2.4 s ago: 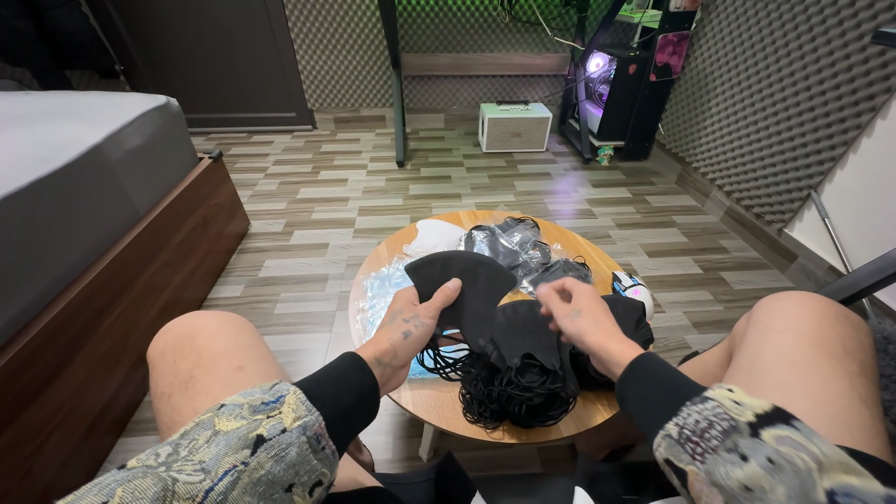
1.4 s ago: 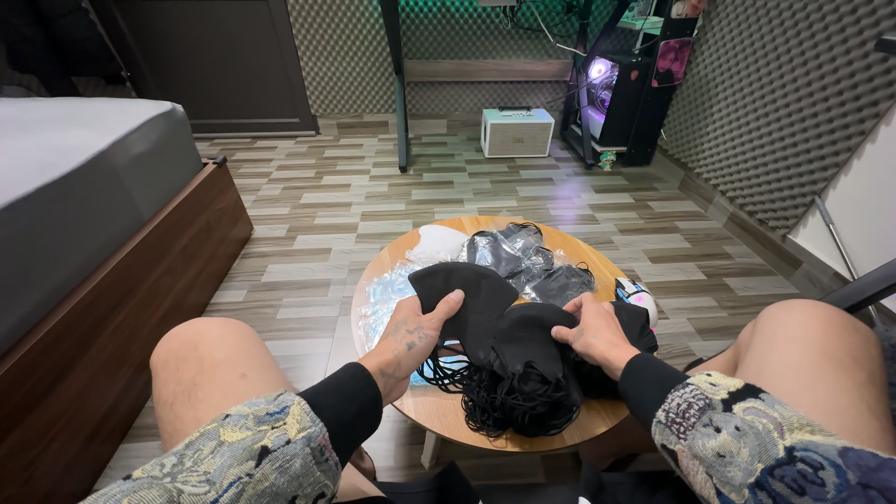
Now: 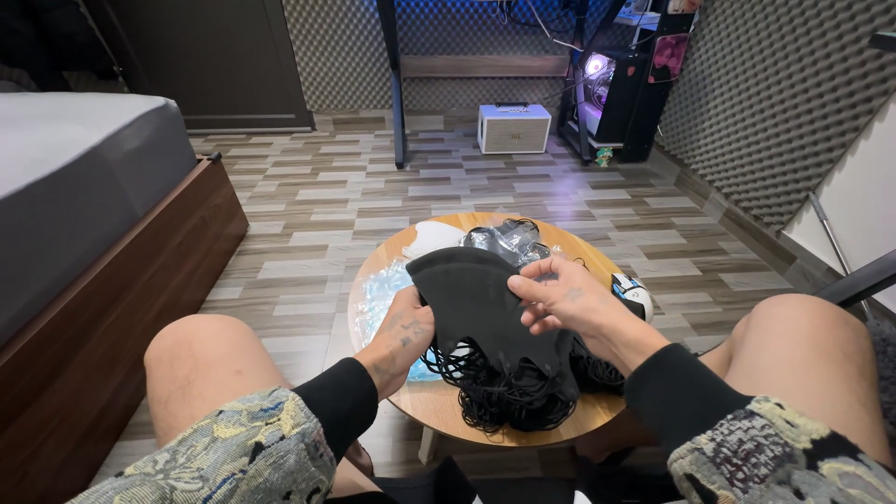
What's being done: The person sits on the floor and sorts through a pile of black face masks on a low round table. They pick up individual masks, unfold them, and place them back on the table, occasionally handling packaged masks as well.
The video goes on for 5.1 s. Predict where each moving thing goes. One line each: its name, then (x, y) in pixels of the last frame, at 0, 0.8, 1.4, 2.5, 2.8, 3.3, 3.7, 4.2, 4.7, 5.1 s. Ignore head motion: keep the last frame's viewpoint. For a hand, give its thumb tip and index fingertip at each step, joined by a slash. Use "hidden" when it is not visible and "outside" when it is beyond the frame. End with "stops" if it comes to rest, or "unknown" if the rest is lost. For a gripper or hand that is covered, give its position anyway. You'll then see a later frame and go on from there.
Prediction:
stack of black face masks: (456, 280) (472, 301) (477, 284) (485, 299) (463, 295) (459, 295) (458, 296) (457, 293) (429, 284) (451, 288)
black face mask: hidden hidden hidden hidden (526, 340) (526, 340) (529, 331) (530, 318) (509, 295) (477, 305)
left hand: (460, 289)/(461, 293) (465, 261)/(475, 299) (420, 231)/(451, 231) (477, 248)/(498, 279) (463, 279)/(461, 300) (457, 281)/(455, 303) (455, 283)/(455, 304) (455, 280)/(452, 305) (433, 269)/(432, 292) (456, 273)/(462, 300)
right hand: (509, 282)/(521, 282) (503, 261)/(501, 277) (513, 259)/(499, 267) (520, 261)/(503, 259) (538, 275)/(529, 286) (534, 336)/(554, 312) (547, 314)/(560, 304) (560, 294)/(559, 288) (545, 257)/(538, 262) (514, 280)/(527, 284)

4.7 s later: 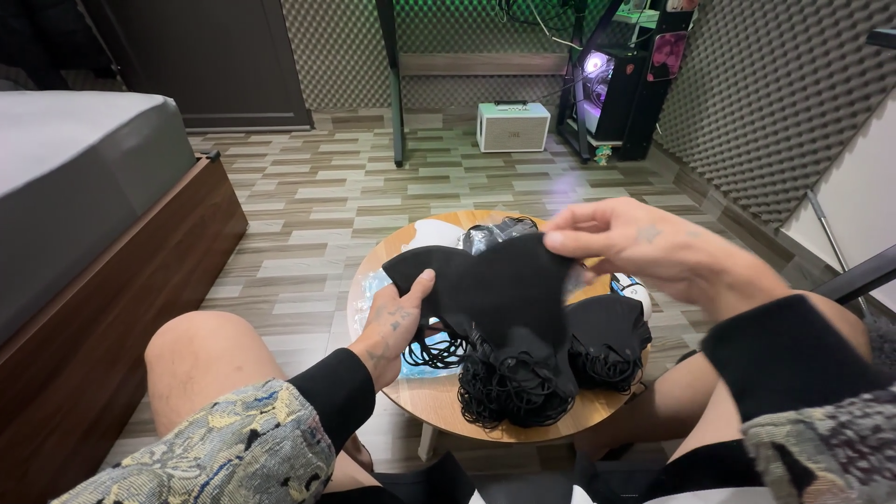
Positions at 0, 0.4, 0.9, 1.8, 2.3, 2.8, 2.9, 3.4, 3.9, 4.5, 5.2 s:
stack of black face masks: (431, 280) (452, 284) (471, 289) (483, 284) (486, 284) (469, 282) (464, 283) (464, 282) (458, 287) (435, 279) (465, 288)
black face mask: (511, 290) (479, 300) (475, 289) hidden hidden hidden hidden hidden hidden hidden hidden
black face mask: hidden hidden hidden (526, 346) (526, 346) (526, 346) (526, 346) (526, 346) (525, 338) hidden (469, 294)
left hand: (435, 264)/(434, 288) (457, 268)/(464, 296) (428, 227)/(489, 280) (437, 233)/(452, 241) (439, 231)/(457, 240) (469, 265)/(473, 291) (462, 265)/(466, 291) (459, 266)/(463, 289) (454, 268)/(456, 291) (446, 264)/(445, 286) (460, 260)/(469, 283)
right hand: (546, 252)/(540, 258) (516, 275)/(528, 280) (512, 268)/(518, 273) (515, 260)/(505, 285) (515, 257)/(509, 281) (542, 248)/(519, 270) (534, 278)/(530, 290) (526, 333)/(549, 301) (543, 302)/(546, 298) (515, 278)/(519, 283) (511, 269)/(509, 279)

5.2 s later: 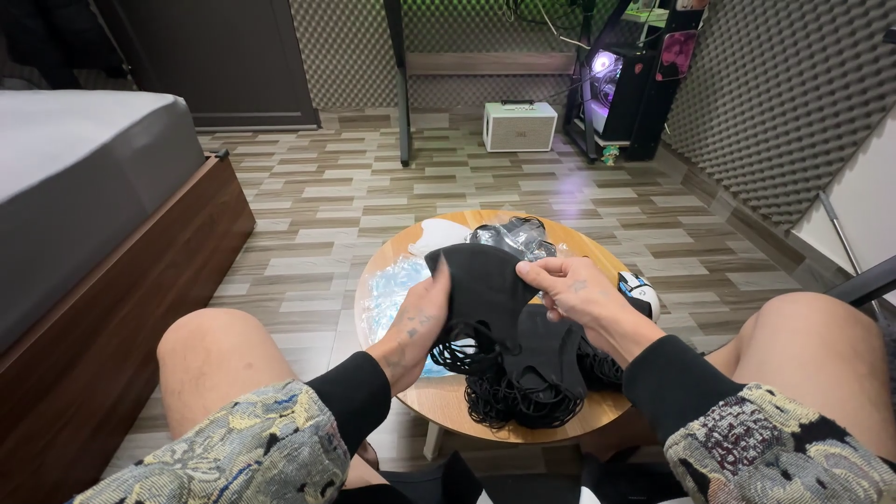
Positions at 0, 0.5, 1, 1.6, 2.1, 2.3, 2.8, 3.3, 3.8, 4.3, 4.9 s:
stack of black face masks: (473, 286) (483, 293) (494, 285) (490, 281) (494, 279) (493, 291) (466, 278) (464, 279) (459, 280) (459, 283) (448, 274)
black face mask: (549, 347) (549, 347) (549, 347) (549, 347) (549, 347) (549, 347) (549, 347) (549, 347) (530, 329) (542, 316) hidden
left hand: (469, 258)/(477, 281) (476, 253)/(484, 270) (455, 231)/(465, 229) (454, 228)/(466, 228) (442, 223)/(461, 229) (475, 246)/(503, 280) (461, 274)/(458, 288) (460, 273)/(457, 289) (457, 274)/(454, 291) (458, 275)/(457, 295) (448, 264)/(444, 284)
right hand: (519, 267)/(517, 277) (505, 252)/(499, 270) (522, 267)/(509, 277) (512, 256)/(509, 286) (519, 255)/(511, 280) (515, 254)/(510, 273) (537, 263)/(535, 282) (536, 335)/(549, 313) (547, 298)/(550, 295) (562, 285)/(568, 284) (553, 255)/(551, 257)

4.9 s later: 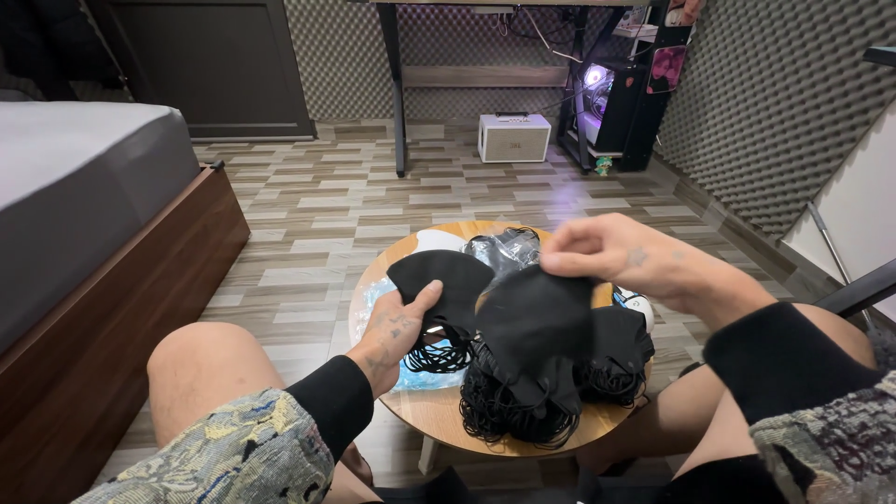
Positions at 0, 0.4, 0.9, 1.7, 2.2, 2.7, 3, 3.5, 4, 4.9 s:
stack of black face masks: (442, 286) (460, 292) (464, 296) (483, 286) (483, 285) (492, 292) (511, 324) (548, 307) (548, 310) (520, 302)
clear plastic bag: hidden hidden hidden hidden hidden hidden (410, 324) (410, 324) (416, 325) (462, 267)
left hand: (442, 276)/(439, 295) (467, 276)/(472, 306) (455, 269)/(478, 300) (465, 246)/(484, 283) (440, 233)/(453, 229) (488, 287)/(483, 283) (475, 318)/(456, 325) (392, 361)/(378, 363) (396, 336)/(386, 335) (438, 270)/(430, 279)
right hand: (547, 267)/(545, 269) (512, 256)/(518, 258) (505, 253)/(513, 262) (509, 257)/(502, 269) (504, 260)/(497, 282) (507, 263)/(507, 260) (503, 314)/(514, 322) (546, 294)/(560, 309) (551, 297)/(555, 307) (528, 291)/(524, 304)

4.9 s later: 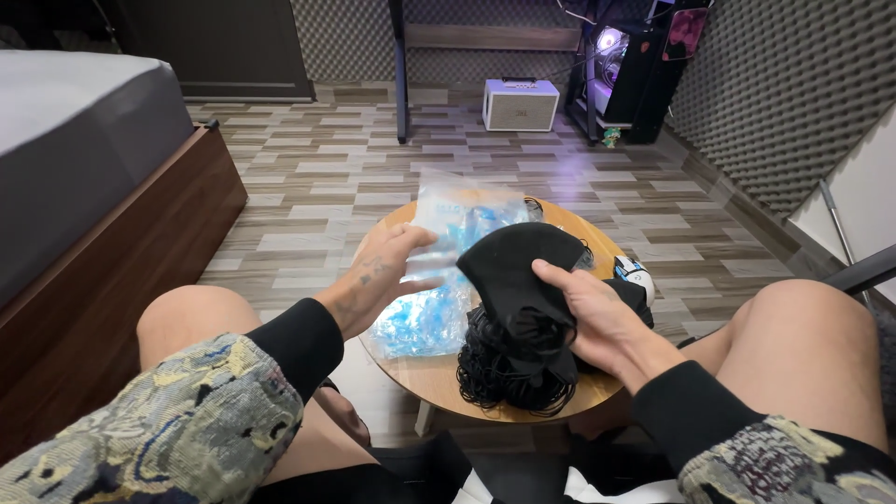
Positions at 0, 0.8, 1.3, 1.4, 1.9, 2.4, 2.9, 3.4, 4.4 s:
stack of black face masks: (522, 272) (540, 267) (547, 231) (546, 229) (553, 223) (524, 266) (513, 301) (500, 321) (497, 312)
clear plastic bag: (466, 228) (460, 238) (466, 274) (466, 279) (475, 276) (492, 299) (486, 309) (464, 325) (477, 307)
left hand: (439, 235)/(430, 245) (444, 232)/(437, 232) (461, 258)/(462, 244) (464, 259)/(464, 244) (476, 265)/(478, 241) (506, 270)/(493, 246) (504, 274)/(496, 253) (502, 281)/(504, 265) (509, 267)/(497, 226)
right hand: (532, 259)/(526, 274) (542, 266)/(538, 247) (545, 216)/(543, 204) (542, 216)/(540, 206) (556, 213)/(550, 211) (514, 256)/(503, 251) (528, 278)/(518, 277) (516, 312)/(511, 313) (523, 298)/(511, 297)

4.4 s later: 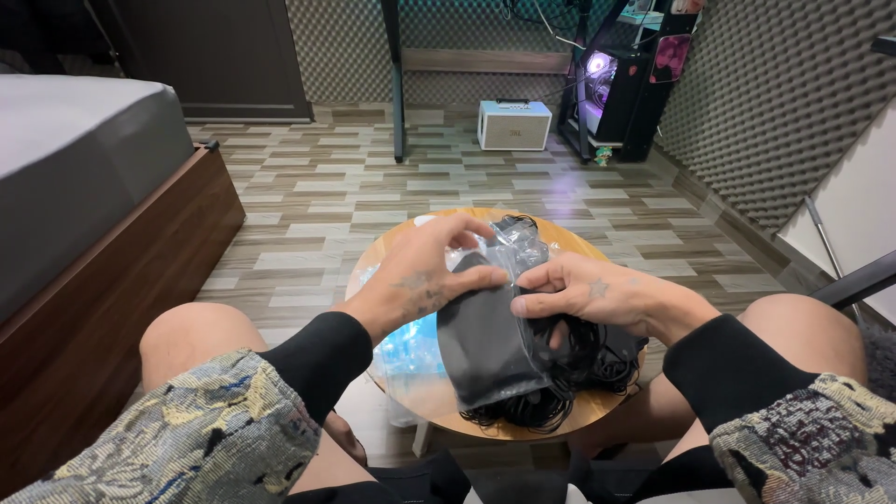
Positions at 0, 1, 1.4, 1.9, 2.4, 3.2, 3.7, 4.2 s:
stack of black face masks: (493, 329) (500, 300) (502, 301) (451, 256) (515, 284) (521, 261) hidden hidden
clear plastic bag: (473, 325) (495, 297) (507, 298) (447, 253) (517, 276) (512, 251) hidden hidden
left hand: (504, 285)/(492, 244) (488, 277)/(483, 289) (504, 283)/(490, 296) (442, 243)/(442, 244) (487, 270)/(478, 275) (504, 293)/(487, 300) (472, 282)/(431, 274) (479, 278)/(435, 268)
right hand: (518, 315)/(507, 314) (532, 287)/(530, 302) (516, 285)/(522, 300) (585, 317)/(565, 343) (558, 281)/(558, 288) (562, 268)/(569, 270) (790, 183)/(797, 182) (816, 203)/(822, 203)

